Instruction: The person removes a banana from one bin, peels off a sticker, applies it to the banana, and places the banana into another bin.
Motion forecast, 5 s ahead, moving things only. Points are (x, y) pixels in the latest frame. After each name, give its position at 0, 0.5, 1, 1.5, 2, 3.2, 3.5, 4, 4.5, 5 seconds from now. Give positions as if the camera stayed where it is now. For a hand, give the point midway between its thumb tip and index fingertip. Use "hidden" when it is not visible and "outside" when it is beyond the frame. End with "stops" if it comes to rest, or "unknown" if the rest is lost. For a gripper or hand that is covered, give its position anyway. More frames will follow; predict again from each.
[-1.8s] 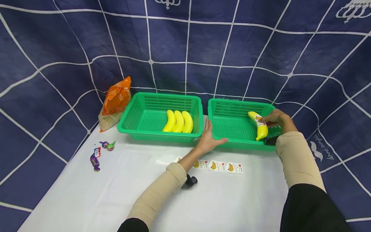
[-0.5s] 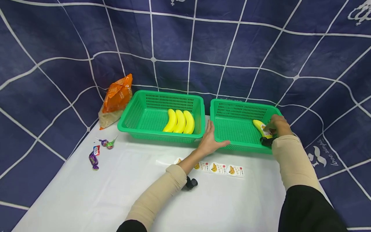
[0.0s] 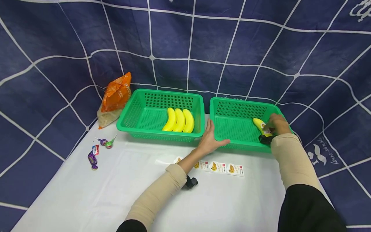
right hand: (268, 131) (265, 124) (256, 116) (257, 122) (256, 128) (249, 140) (248, 143) (242, 145) (235, 142) (206, 129)

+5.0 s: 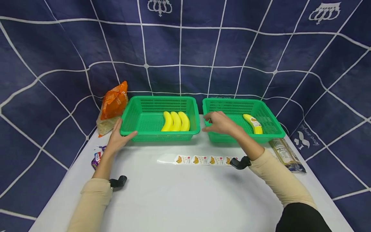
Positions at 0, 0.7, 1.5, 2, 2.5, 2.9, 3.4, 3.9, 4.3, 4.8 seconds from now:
right hand: (201, 125) (177, 112) (170, 109) (168, 113) (167, 112) (166, 113) (164, 119) (163, 119) (163, 117) (166, 111)

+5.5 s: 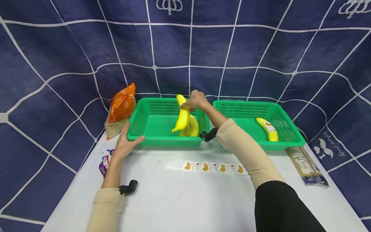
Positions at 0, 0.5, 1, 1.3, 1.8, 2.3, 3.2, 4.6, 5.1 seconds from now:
yellow banana: (184, 114) (197, 120) (211, 146) (216, 167) (220, 191) (220, 195) stops
right hand: (182, 108) (196, 115) (209, 139) (214, 158) (217, 182) (218, 187) stops

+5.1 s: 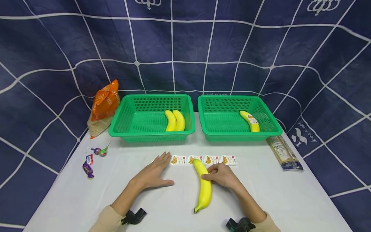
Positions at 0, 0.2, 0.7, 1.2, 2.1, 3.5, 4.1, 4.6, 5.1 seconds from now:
white sticker with banana picture: (178, 160) (178, 160) (178, 160) (178, 160) (178, 160) (177, 160) (177, 159) (180, 159) (189, 162)
right hand: (203, 177) (203, 177) (203, 177) (198, 165) (170, 162) (171, 159) (172, 158) (176, 155) (186, 158)

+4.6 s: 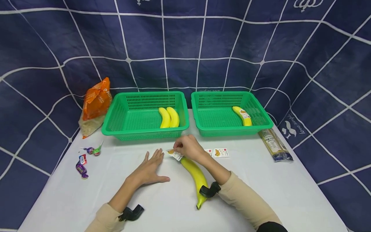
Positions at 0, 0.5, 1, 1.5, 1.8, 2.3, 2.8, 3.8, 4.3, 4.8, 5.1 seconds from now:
white sticker with banana picture: (175, 155) (184, 158) (191, 160) (197, 163) (198, 167) (199, 171) stops
left hand: (163, 168) (163, 166) (163, 165) (188, 174) (193, 175) (193, 174) (193, 174) (193, 167) (194, 168) (193, 168) (190, 164)
right hand: (171, 151) (181, 153) (189, 157) (195, 159) (197, 163) (198, 168) (198, 169) (200, 170) (200, 176) stops

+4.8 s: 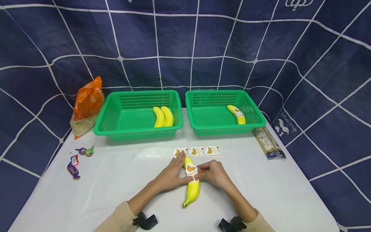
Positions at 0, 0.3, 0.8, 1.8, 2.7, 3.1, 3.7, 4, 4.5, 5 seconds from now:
left hand: (187, 167) (185, 163) (186, 166) (188, 176) (192, 149) (196, 125) (196, 119) stops

